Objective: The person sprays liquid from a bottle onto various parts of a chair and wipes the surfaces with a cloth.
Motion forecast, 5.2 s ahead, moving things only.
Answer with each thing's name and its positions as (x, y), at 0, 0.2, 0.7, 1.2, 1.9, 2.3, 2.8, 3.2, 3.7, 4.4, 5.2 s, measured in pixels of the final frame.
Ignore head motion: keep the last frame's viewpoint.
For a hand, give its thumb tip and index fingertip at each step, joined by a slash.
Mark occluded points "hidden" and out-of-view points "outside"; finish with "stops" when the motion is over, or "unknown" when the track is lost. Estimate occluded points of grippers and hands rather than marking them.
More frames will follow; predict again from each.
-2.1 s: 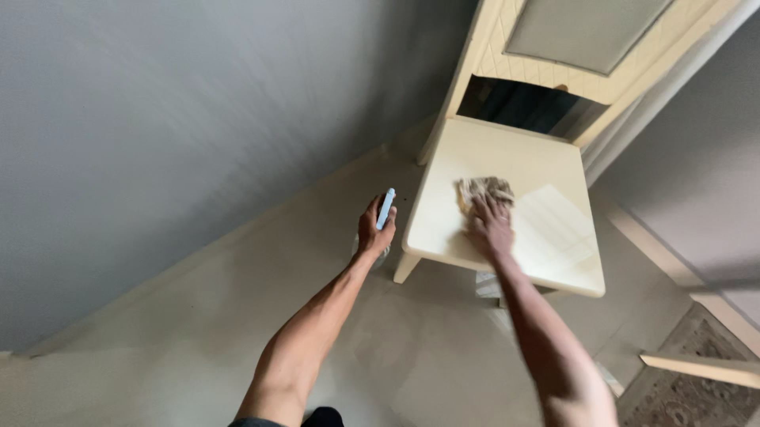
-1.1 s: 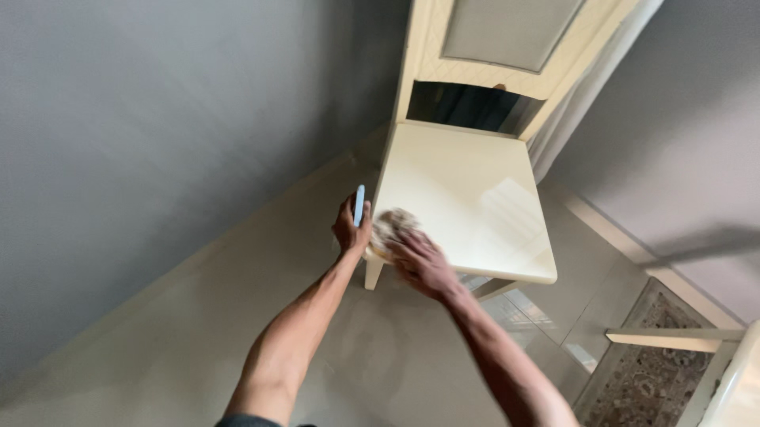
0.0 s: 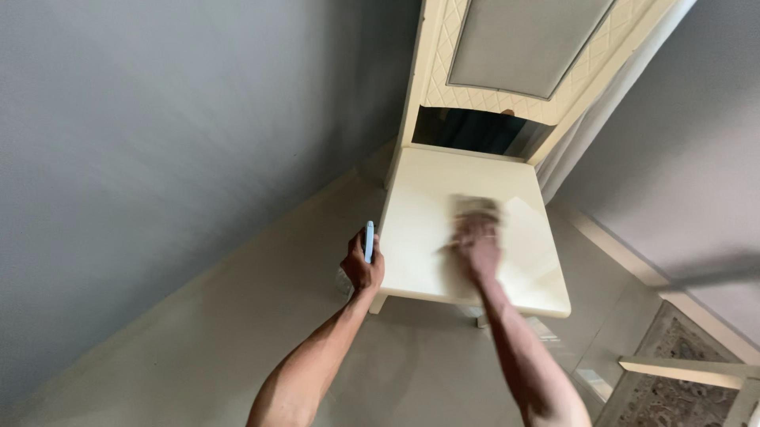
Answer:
beige patterned cleaning cloth: (476, 217) (431, 236) (393, 205) (422, 154) (499, 182) (474, 165) (512, 168) (533, 191) (518, 197) (535, 226) (546, 280)
right hand: (460, 235)/(473, 213) (451, 261)/(445, 235) (419, 221)/(408, 207) (411, 168)/(411, 150) (469, 185)/(492, 169) (460, 170)/(474, 154) (493, 171)/(503, 157) (510, 188)/(536, 183) (493, 207)/(505, 185) (504, 240)/(530, 218) (509, 289)/(529, 267)

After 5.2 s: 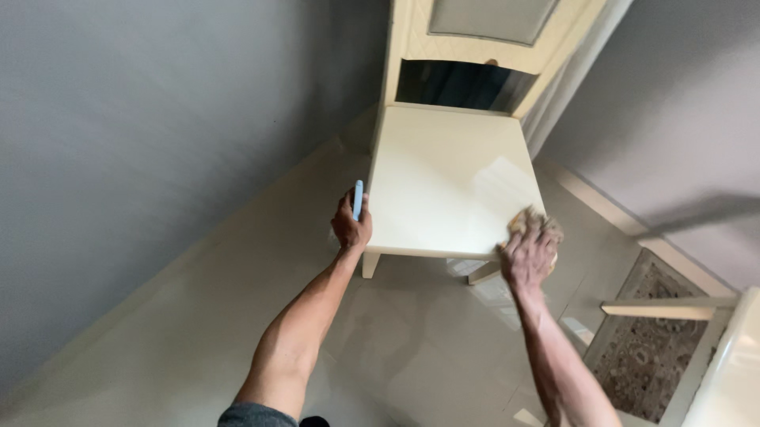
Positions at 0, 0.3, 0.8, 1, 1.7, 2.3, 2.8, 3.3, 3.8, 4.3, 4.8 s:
clear spray bottle with blue trigger head: (353, 212) (356, 210) (332, 223) (335, 222) (357, 217) (358, 217) (361, 217) (362, 212) (359, 215) (356, 211) (353, 211)
beige patterned cleaning cloth: (534, 232) (427, 208) (402, 214) (377, 189) (459, 177) (405, 183) (385, 168) (397, 127) (483, 136) (488, 130) (507, 132)
left hand: (365, 197)/(356, 187) (367, 195)/(356, 186) (343, 208)/(335, 198) (342, 206)/(335, 197) (367, 202)/(358, 192) (369, 204)/(359, 195) (373, 207)/(359, 194) (370, 201)/(359, 188) (369, 202)/(358, 190) (364, 199)/(355, 187) (360, 199)/(351, 187)
right hand: (499, 244)/(517, 220) (425, 216)/(428, 200) (391, 221)/(396, 196) (373, 201)/(371, 175) (432, 192)/(450, 164) (413, 200)/(407, 172) (390, 183)/(388, 156) (396, 144)/(397, 115) (449, 145)/(475, 119) (453, 148)/(477, 117) (493, 140)/(505, 125)

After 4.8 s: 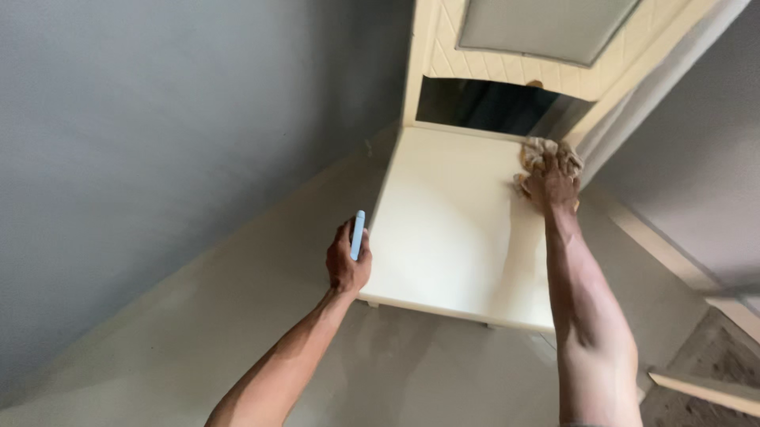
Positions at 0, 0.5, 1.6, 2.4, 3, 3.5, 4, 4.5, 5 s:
clear spray bottle with blue trigger head: (354, 246) (352, 241) (349, 247) (338, 257) (338, 265) (329, 278) (329, 281) (336, 272) (355, 247)
beige patterned cleaning cloth: (549, 161) (551, 186) (583, 280) (477, 255) (433, 244) (445, 224) (417, 211) (396, 220) (436, 216)
left hand: (363, 233)/(355, 217) (363, 229)/(354, 215) (360, 236)/(352, 224) (350, 248)/(347, 231) (343, 261)/(348, 245) (334, 277)/(338, 255) (333, 279)/(336, 258) (344, 266)/(342, 248) (369, 231)/(354, 217)
right hand: (530, 169)/(547, 152) (518, 197)/(546, 178) (541, 278)/(583, 273) (456, 264)/(482, 245) (407, 256)/(423, 238) (412, 244)/(437, 220) (401, 226)/(419, 205) (390, 246)/(390, 220) (422, 237)/(430, 209)

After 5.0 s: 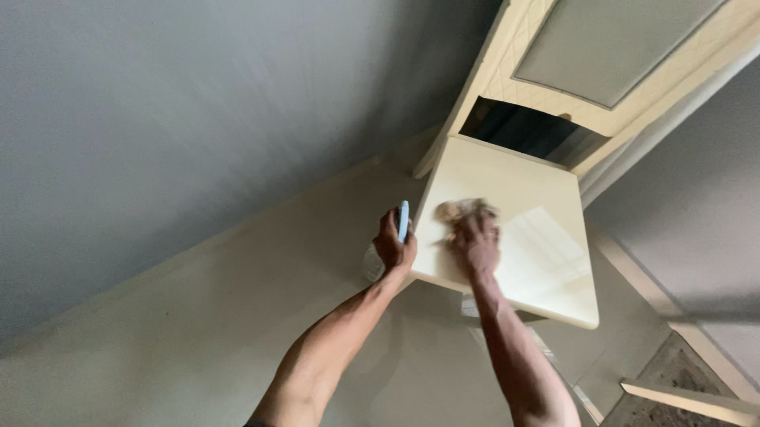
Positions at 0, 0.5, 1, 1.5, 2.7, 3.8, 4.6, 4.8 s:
clear spray bottle with blue trigger head: (394, 235) (404, 232) stops
beige patterned cleaning cloth: (467, 217) (455, 184) (461, 147) (478, 160) (494, 206) (435, 158) (459, 186) (444, 200)
left hand: (409, 222)/(396, 209) (417, 220)/(408, 210) (417, 217)/(408, 205) (415, 214)/(408, 206) (417, 215)/(409, 203) stops
right hand: (452, 234)/(462, 211) (443, 208)/(451, 178) (451, 156)/(454, 140) (463, 172)/(476, 147) (470, 216)/(495, 194) (427, 169)/(435, 146) (444, 197)/(465, 176) (448, 223)/(453, 194)

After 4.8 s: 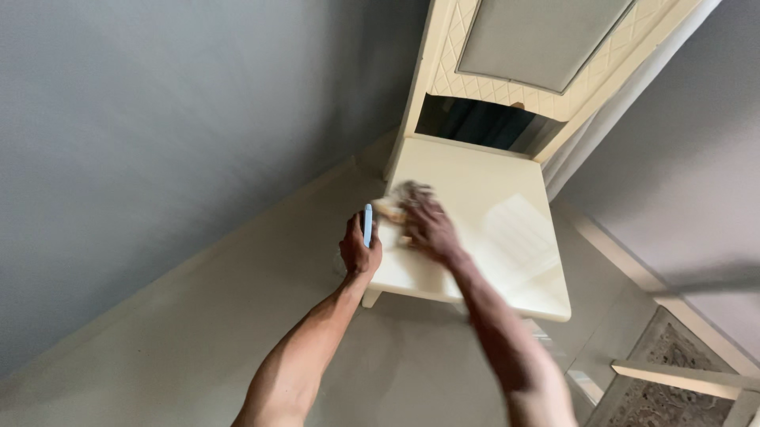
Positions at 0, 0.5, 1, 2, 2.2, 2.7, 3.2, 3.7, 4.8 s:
clear spray bottle with blue trigger head: (363, 237) (361, 236) (353, 238) (339, 244) (346, 247) (335, 254) (321, 207) (379, 212) (366, 216)
beige patterned cleaning cloth: (404, 204) (511, 231) (417, 248) (406, 267) (521, 266) (410, 262) (504, 255) (540, 257) (530, 183)
left hand: (373, 222)/(362, 209) (372, 221)/(361, 210) (361, 231)/(359, 215) (348, 236)/(344, 219) (352, 241)/(351, 221) (343, 243)/(341, 228) (324, 182)/(319, 169) (398, 182)/(393, 180) (376, 203)/(367, 196)
right hand: (411, 226)/(412, 197) (482, 223)/(518, 209) (431, 273)/(421, 249) (417, 295)/(410, 268) (508, 289)/(520, 266) (406, 277)/(410, 252) (492, 266)/(508, 246) (517, 264)/(546, 256) (524, 188)/(542, 191)

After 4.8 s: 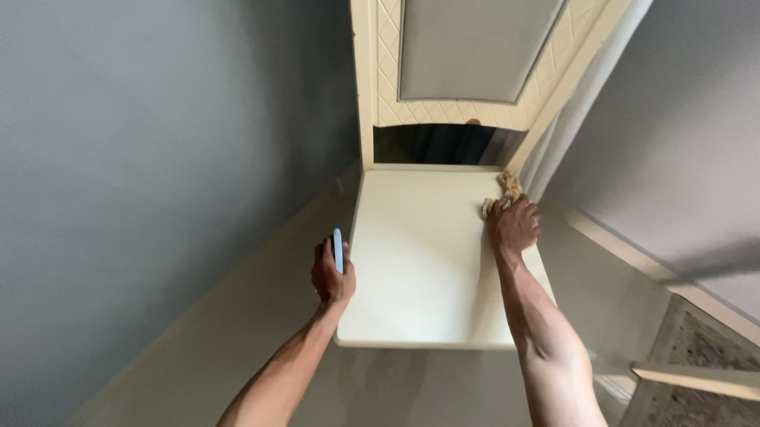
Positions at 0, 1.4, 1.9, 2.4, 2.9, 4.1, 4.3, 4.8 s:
beige patterned cleaning cloth: (506, 196) (531, 260) (494, 184) (496, 249) (500, 274) (438, 273) (435, 275) (375, 178)
right hand: (501, 202)/(520, 202) (515, 267)/(543, 261) (478, 195)/(495, 175) (477, 265)/(499, 242) (478, 288)/(503, 268) (418, 300)/(441, 270) (412, 298)/(434, 269) (362, 195)/(370, 171)

